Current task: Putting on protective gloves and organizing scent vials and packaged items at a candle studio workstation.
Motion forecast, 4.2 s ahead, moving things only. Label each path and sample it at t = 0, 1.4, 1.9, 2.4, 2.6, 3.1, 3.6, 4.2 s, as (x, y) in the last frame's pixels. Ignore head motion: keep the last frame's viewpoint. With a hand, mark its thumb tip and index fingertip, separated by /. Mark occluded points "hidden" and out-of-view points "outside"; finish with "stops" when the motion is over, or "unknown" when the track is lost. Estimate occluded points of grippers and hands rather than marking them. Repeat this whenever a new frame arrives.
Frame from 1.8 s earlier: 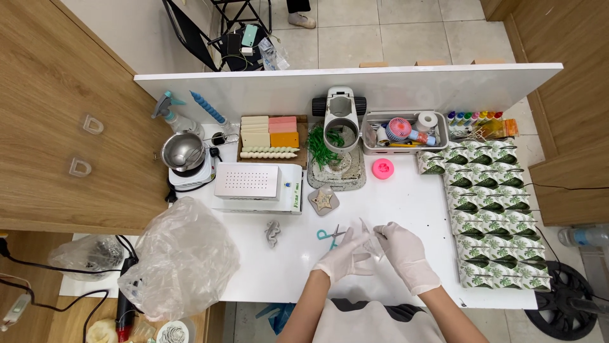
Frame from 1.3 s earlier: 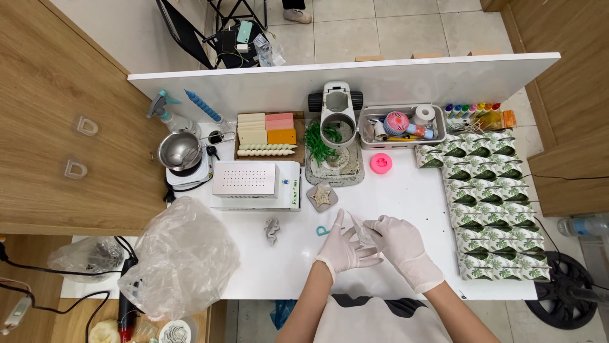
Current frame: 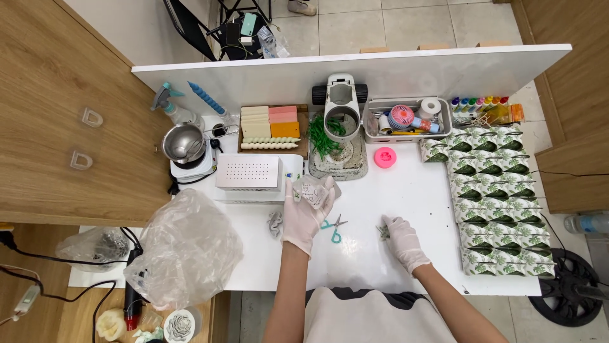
small clear printed plastic bag: (311, 190) (310, 160) (317, 167) (321, 167) (322, 168) (323, 167) (326, 169) (336, 186)
white star candle with green specks: (383, 231) (332, 199) (335, 196) (337, 199) (336, 197) (341, 195) (347, 193) (345, 200)
left hand: (287, 180)/(314, 176) (272, 150)/(294, 128) (286, 153)/(307, 130) (291, 156)/(312, 131) (294, 156)/(314, 131) (296, 157)/(315, 133) (300, 160)/(322, 132) (320, 175)/(321, 153)
right hand: (391, 232)/(385, 217) (354, 203)/(338, 199) (354, 198)/(340, 192) (354, 200)/(341, 201) (351, 207)/(340, 197) (354, 208)/(342, 191) (359, 209)/(352, 193) (362, 210)/(361, 199)

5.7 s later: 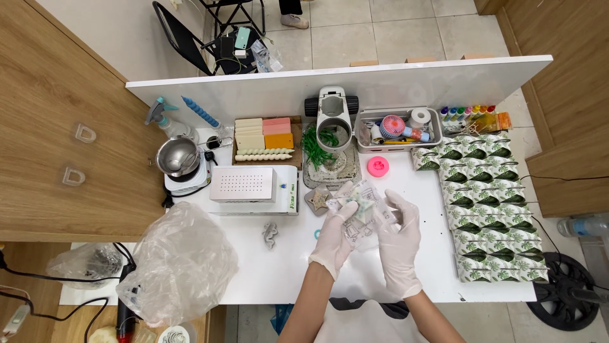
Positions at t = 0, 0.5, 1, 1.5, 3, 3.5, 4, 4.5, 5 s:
small clear printed plastic bag: (360, 212) (337, 242) (320, 276) (296, 320) outside outside outside outside outside
white star candle with green specks: (360, 207) (340, 239) hidden hidden outside outside outside outside outside
left hand: (353, 205)/(350, 183) (332, 238)/(336, 219) (289, 265)/(313, 255) (273, 342)/(244, 317) outside outside outside outside outside
right hand: (374, 214)/(389, 195) (372, 260)/(362, 250) (334, 271)/(328, 266) (293, 294)/(274, 275) outside outside outside outside outside

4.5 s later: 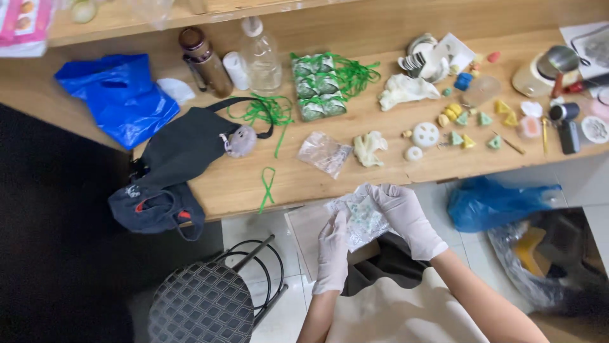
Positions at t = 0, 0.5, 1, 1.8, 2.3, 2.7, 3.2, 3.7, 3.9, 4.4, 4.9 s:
small clear printed plastic bag: (360, 217) (358, 224) (354, 212) (431, 296) outside outside (387, 295) (338, 278) (339, 281) (333, 277) (341, 270)
white star candle with green specks: (361, 213) (361, 221) (356, 212) (431, 297) outside outside (385, 293) (337, 278) (338, 282) (332, 279) (338, 270)
left hand: (340, 216)/(349, 209) (336, 214)/(346, 215) (340, 207)/(347, 202) (407, 281)/(406, 273) outside/(447, 333) (427, 339)/(421, 327) (375, 288)/(375, 275) (324, 283)/(327, 266) (321, 286)/(328, 272) (306, 290)/(310, 283) (307, 278)/(312, 274)
right hand: (371, 191)/(371, 198) (371, 199)/(372, 199) (378, 194)/(374, 198) (448, 312)/(441, 301) outside outside (402, 296)/(391, 284) (347, 275)/(340, 265) (348, 275)/(339, 267) (344, 266)/(338, 262) (357, 261)/(351, 258)

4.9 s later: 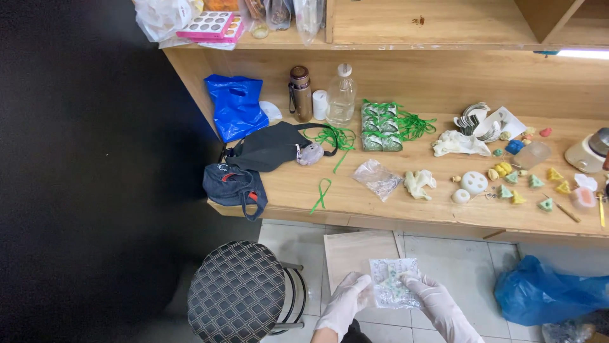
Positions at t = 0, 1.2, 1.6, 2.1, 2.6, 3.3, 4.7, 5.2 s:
small clear printed plastic bag: (395, 283) (453, 293) (551, 327) (593, 291) (579, 222) (516, 208) (472, 114) (485, 105)
white star candle with green specks: (392, 283) (448, 292) (544, 328) (585, 294) (576, 227) (512, 211) hidden (484, 106)
left hand: (366, 280)/(370, 281) (439, 292)/(434, 294) (527, 312)/(516, 314) (573, 280)/(563, 284) (569, 216)/(565, 221) (501, 208)/(494, 212) (469, 109)/(458, 113) (483, 92)/(467, 99)
right hand: (408, 281)/(401, 280) (466, 294)/(454, 287) (569, 333)/(554, 322) outside/(601, 299) outside/(604, 263) (605, 233)/(583, 234) outside outside

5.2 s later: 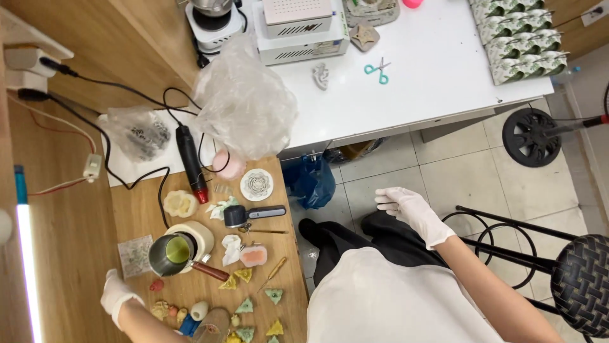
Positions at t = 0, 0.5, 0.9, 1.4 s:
left hand: (111, 270)/(121, 284) (198, 265)/(184, 264) (392, 131)/(381, 128) (391, 47)/(377, 49)
right hand: (389, 191)/(377, 194) (445, 178)/(432, 182) (512, 154)/(496, 154) (507, 130)/(492, 132)

